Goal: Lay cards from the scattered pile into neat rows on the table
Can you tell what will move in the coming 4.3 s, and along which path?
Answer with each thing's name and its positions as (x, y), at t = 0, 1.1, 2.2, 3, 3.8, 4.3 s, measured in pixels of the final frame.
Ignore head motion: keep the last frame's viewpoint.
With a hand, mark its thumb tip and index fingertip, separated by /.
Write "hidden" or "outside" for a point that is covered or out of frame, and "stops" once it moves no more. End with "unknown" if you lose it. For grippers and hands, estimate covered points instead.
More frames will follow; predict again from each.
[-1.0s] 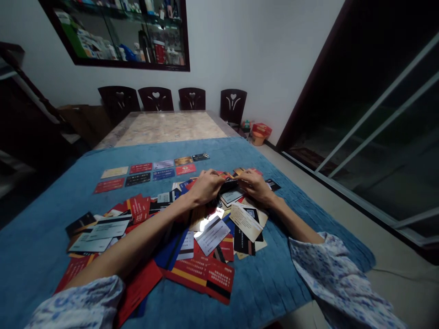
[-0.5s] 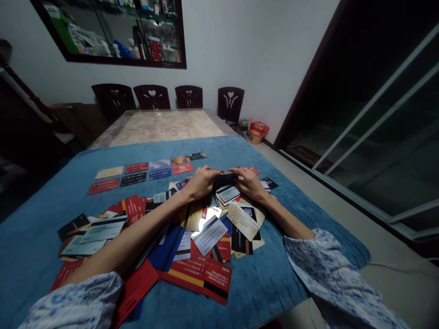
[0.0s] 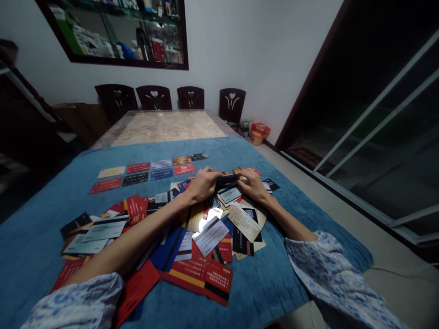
blue card with white text: (228, 179) (218, 179) (199, 188) (198, 187) (192, 189) (179, 183)
left hand: (215, 180)/(225, 177) (212, 179)/(216, 179) (188, 194)/(197, 182) (190, 194)/(195, 180) (186, 198)/(190, 182) (171, 193)/(176, 180)
right hand: (238, 180)/(234, 180) (221, 175)/(216, 172) (210, 183)/(203, 181) (209, 192)/(202, 176) (204, 195)/(197, 179) (191, 190)/(186, 177)

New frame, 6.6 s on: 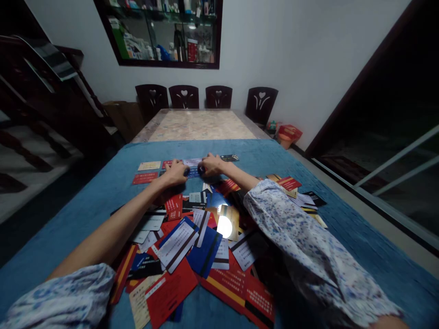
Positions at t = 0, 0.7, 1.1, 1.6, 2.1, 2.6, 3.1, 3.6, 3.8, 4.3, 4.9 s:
black card with white text: hidden hidden (245, 202) (245, 202) (242, 202) (239, 200) (239, 200) (240, 200) (239, 198) (238, 188) (237, 184)
left hand: (186, 178)/(189, 174) (197, 180)/(204, 176) (218, 191)/(228, 186) (219, 203)/(242, 199) (220, 205)/(238, 199) (224, 201)/(235, 197) (226, 200)/(234, 198) (230, 198)/(234, 200) (226, 194)/(233, 198) (222, 191)/(236, 183) (221, 188)/(233, 177)
right hand: (203, 177)/(199, 170) (223, 180)/(217, 176) (237, 186)/(234, 185) (248, 193)/(247, 195) (247, 199)/(242, 197) (243, 207)/(234, 195) (241, 212)/(233, 195) (248, 204)/(239, 200) (251, 197)/(245, 198) (249, 187)/(239, 185) (244, 190)/(236, 176)

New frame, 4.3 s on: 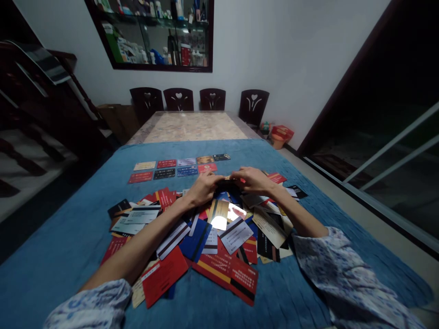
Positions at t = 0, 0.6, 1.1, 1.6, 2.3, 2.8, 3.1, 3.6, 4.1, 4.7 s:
black card with white text: (227, 184) (226, 180) (224, 179) (210, 179) (181, 176) (166, 172) stops
left hand: (213, 187)/(226, 180) (212, 185)/(223, 174) (213, 189)/(219, 172) (200, 189)/(207, 174) (172, 184)/(178, 172) (158, 181)/(165, 170) (154, 180)/(162, 171) (155, 182)/(162, 172) stops
right hand: (238, 182)/(229, 181) (234, 186)/(226, 174) (230, 188)/(225, 172) (218, 188)/(214, 171) (192, 183)/(187, 171) (177, 179)/(176, 170) (173, 179)/(172, 171) stops

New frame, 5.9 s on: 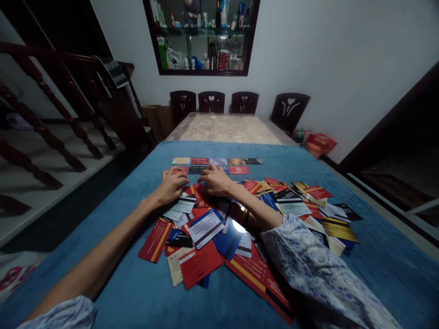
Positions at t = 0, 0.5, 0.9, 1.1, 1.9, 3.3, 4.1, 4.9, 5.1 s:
pale blue-gray card with black stripe: (182, 204) (180, 204) (180, 205) (180, 205) (180, 198) (187, 190) (184, 193) stops
left hand: (185, 186)/(190, 186) (174, 194)/(179, 194) (172, 212)/(179, 203) (171, 213)/(180, 203) (171, 196)/(178, 197) (175, 196)/(179, 194) (180, 196)/(184, 193) (176, 199)/(180, 191) (177, 200)/(181, 190)
right hand: (200, 188)/(198, 184) (187, 211)/(188, 198) (186, 217)/(188, 203) (187, 215)/(189, 204) (190, 193)/(195, 198) (197, 186)/(194, 186) (187, 191)/(183, 192) (198, 197)/(188, 188) (198, 199)/(189, 187)

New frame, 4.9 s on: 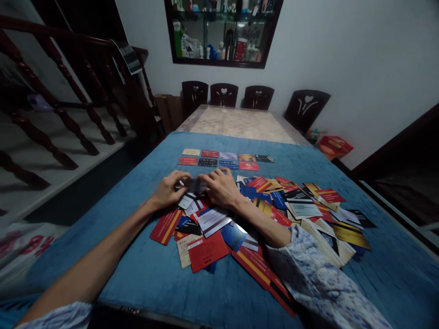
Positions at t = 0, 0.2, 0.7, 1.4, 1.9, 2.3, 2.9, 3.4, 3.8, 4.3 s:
pale blue-gray card with black stripe: (195, 185) (195, 183) (197, 183) (204, 179) (217, 168) (226, 156) (231, 148) stops
left hand: (186, 187)/(190, 180) (187, 188)/(191, 179) (190, 191)/(193, 177) (197, 188)/(199, 175) (208, 179)/(210, 168) (216, 169)/(218, 160) (221, 159)/(222, 155) (221, 159)/(222, 157) stops
right hand: (207, 188)/(198, 178) (207, 190)/(199, 177) (207, 190)/(201, 176) (211, 189)/(211, 175) (226, 179)/(223, 169) (233, 170)/(231, 163) (236, 159)/(234, 156) stops

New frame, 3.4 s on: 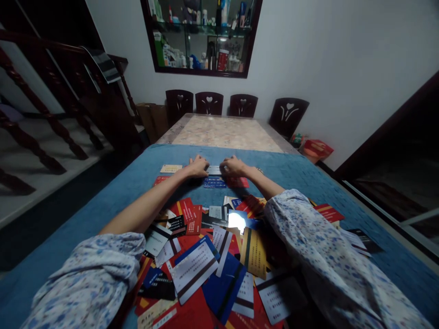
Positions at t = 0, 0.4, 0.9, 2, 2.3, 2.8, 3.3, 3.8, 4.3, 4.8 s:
red card with gold stripe: hidden hidden hidden (248, 206) (248, 206) (248, 206) (255, 205) (256, 204) (256, 198) (252, 194)
left hand: (206, 176)/(208, 173) (206, 176)/(206, 175) (205, 177)/(206, 176) (212, 175)/(217, 173) (219, 183)/(224, 182) (240, 205)/(242, 208) (249, 210)/(248, 215) (255, 212)/(250, 212) (249, 198)/(250, 205) (242, 193)/(246, 198)
right hand: (224, 175)/(221, 171) (224, 175)/(222, 173) (222, 174)/(219, 171) (233, 176)/(228, 176) (242, 184)/(236, 183) (254, 205)/(246, 202) (262, 210)/(255, 203) (263, 206)/(255, 202) (264, 193)/(261, 195) (264, 191)/(258, 190)

